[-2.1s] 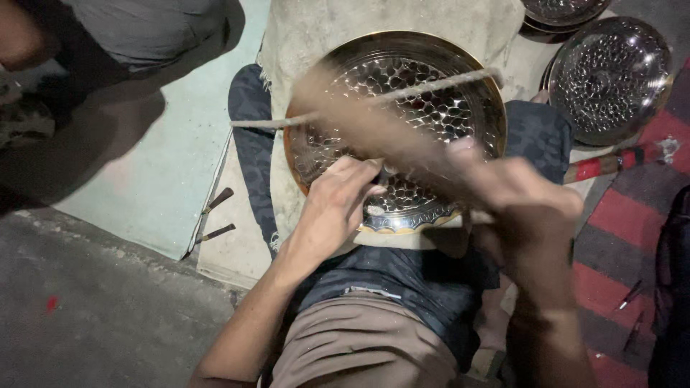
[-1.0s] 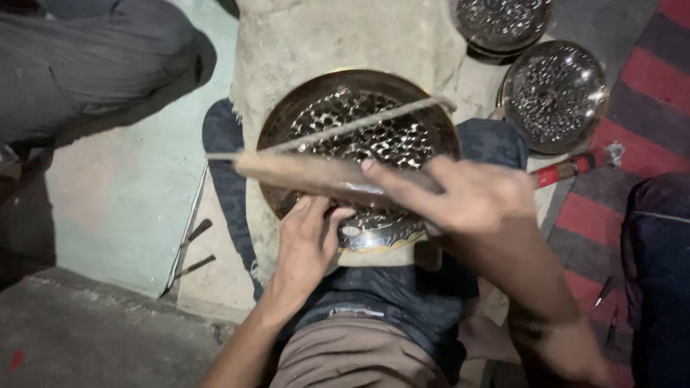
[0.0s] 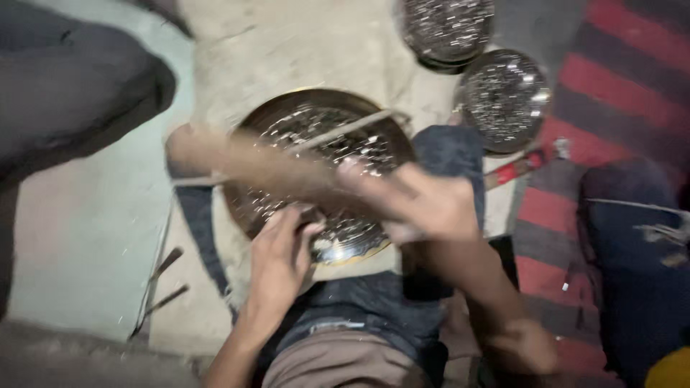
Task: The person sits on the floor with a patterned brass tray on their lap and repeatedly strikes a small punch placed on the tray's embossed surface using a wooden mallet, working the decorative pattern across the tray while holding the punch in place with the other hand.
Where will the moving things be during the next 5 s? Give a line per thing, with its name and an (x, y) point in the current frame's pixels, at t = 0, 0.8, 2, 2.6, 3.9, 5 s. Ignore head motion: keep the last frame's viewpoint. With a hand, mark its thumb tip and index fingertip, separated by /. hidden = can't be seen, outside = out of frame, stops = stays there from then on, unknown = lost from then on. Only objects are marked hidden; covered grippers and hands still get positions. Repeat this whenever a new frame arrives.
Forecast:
wooden mallet stick: (296, 176) (429, 148) (393, 152) (359, 191) (314, 197) (300, 158)
small metal punch: (310, 216) (309, 214) (341, 206) (338, 214) (307, 226) (295, 224)
left hand: (315, 225)/(314, 213) (320, 230)/(318, 206) (332, 225)/(341, 195) (323, 234)/(335, 204) (310, 239)/(313, 205) (312, 237)/(296, 219)
right hand: (387, 211)/(343, 164) (425, 216)/(449, 188) (431, 206)/(428, 169) (424, 241)/(407, 193) (396, 216)/(350, 185) (401, 166)/(334, 123)

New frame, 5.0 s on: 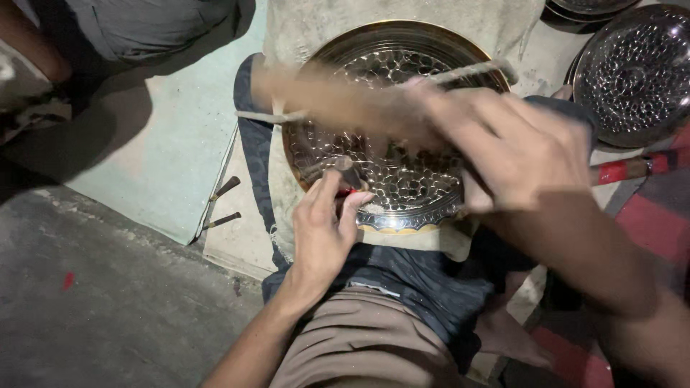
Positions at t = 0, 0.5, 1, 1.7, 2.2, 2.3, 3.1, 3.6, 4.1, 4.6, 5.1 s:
wooden mallet stick: (367, 108) (448, 164) (472, 192) (469, 232) (458, 153) (446, 149) (427, 149) (395, 142) (401, 152) (419, 120) (424, 146)
small metal punch: (347, 177) (363, 174) (395, 180) (396, 188) (357, 172) (360, 172) (361, 175) (354, 180) (357, 177) (361, 173) (363, 172)
left hand: (362, 193)/(350, 173) (362, 198)/(367, 168) (377, 200)/(388, 177) (380, 205)/(398, 181) (355, 197)/(352, 164) (352, 196)/(354, 165) (365, 197)/(362, 167) stops
right hand: (479, 136)/(413, 73) (533, 202)/(494, 158) (533, 260)/(520, 198) (492, 290)/(508, 245) (506, 213)/(519, 160) (492, 194)/(501, 151) (492, 184)/(478, 138) (454, 149)/(434, 128) (469, 164)/(426, 132) (501, 162)/(474, 122) (482, 152)/(462, 129)

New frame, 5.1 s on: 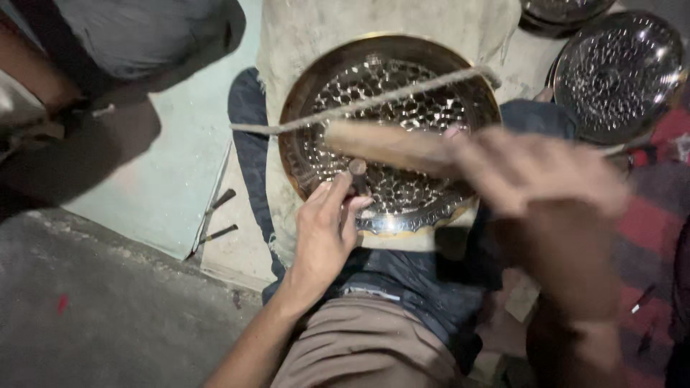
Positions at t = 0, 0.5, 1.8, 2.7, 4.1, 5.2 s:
wooden mallet stick: (415, 151) (494, 95) (412, 151) (432, 114) (530, 135) (419, 161)
right hand: (472, 155)/(451, 133) (480, 150)/(528, 83) (499, 169)/(477, 149) (501, 180)/(481, 129) (513, 167)/(514, 112) (484, 164)/(462, 143)

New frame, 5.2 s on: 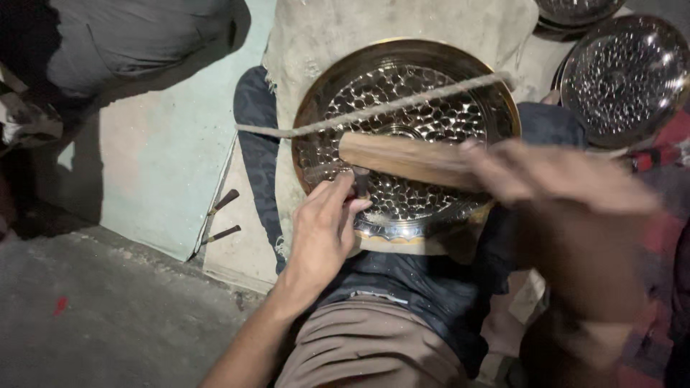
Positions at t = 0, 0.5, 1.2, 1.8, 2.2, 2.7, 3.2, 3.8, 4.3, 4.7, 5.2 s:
wooden mallet stick: (426, 163) (429, 150) (583, 134) (483, 141) (466, 116) (511, 111) (552, 100) (416, 162) (436, 171) (599, 110) (446, 152)
small metal punch: (360, 182) (364, 182) (361, 182) (349, 180) (345, 178) (345, 176) (346, 177) (350, 180) (360, 183) (363, 174) (363, 177)
right hand: (491, 166)/(469, 145) (502, 184)/(479, 149) (514, 199)/(526, 146) (516, 174)/(551, 119) (501, 160)/(476, 113) (510, 157)/(501, 116) (502, 151)/(515, 108) (483, 168)/(451, 147) (510, 207)/(480, 170) (513, 162)/(566, 112) (521, 184)/(492, 150)

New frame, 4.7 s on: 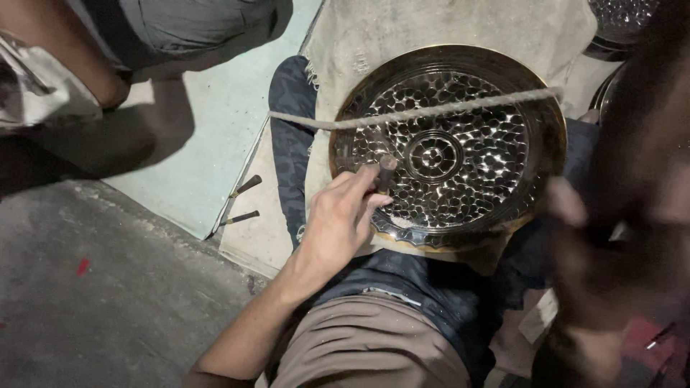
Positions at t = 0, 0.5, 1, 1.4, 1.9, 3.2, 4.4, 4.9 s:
wooden mallet stick: (641, 135) (472, 162) (478, 173) (578, 147) (493, 145) (454, 181) (661, 257) (587, 218)
small metal punch: (385, 175) (384, 178) (380, 177) (376, 173) (369, 171) (373, 177) (463, 183) (468, 191)
left hand: (376, 199)/(379, 170) (364, 203)/(375, 168) (367, 199)/(372, 167) (364, 196)/(373, 162) (356, 193)/(363, 163) (354, 196)/(372, 165) (425, 188)/(467, 172) (419, 180)/(472, 177)
right hand: (542, 179)/(607, 133) (546, 202)/(521, 164) (546, 212)/(535, 171) (566, 207)/(604, 170) (526, 212)/(532, 150) (543, 224)/(508, 188) (573, 253)/(599, 236) (570, 231)/(596, 221)

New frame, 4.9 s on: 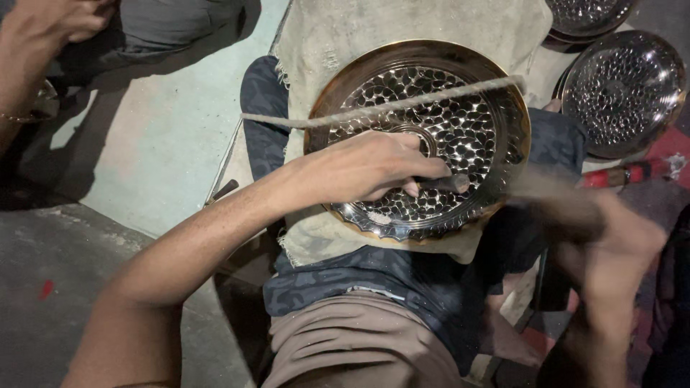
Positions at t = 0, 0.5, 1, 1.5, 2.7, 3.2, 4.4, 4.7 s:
wooden mallet stick: (555, 203) (615, 233) (615, 237) (524, 206) (532, 177) (544, 190) (502, 197) (628, 214)
small metal punch: (444, 183) (445, 184) (445, 184) (445, 186) (435, 164) (437, 166) (431, 177) (427, 163)
left hand: (397, 175)/(447, 169) (394, 178)/(448, 170) (409, 183)/(446, 171) (400, 169)/(449, 170) (406, 170)/(435, 153) (406, 170)/(437, 156) (384, 175)/(434, 161) (403, 183)/(425, 153)
right hand: (541, 216)/(564, 204) (550, 210)/(570, 202) (527, 214)/(546, 218) (534, 228)/(543, 209) (554, 209)/(563, 183) (541, 208)/(565, 196) (531, 222)/(539, 207) (563, 213)/(613, 179)

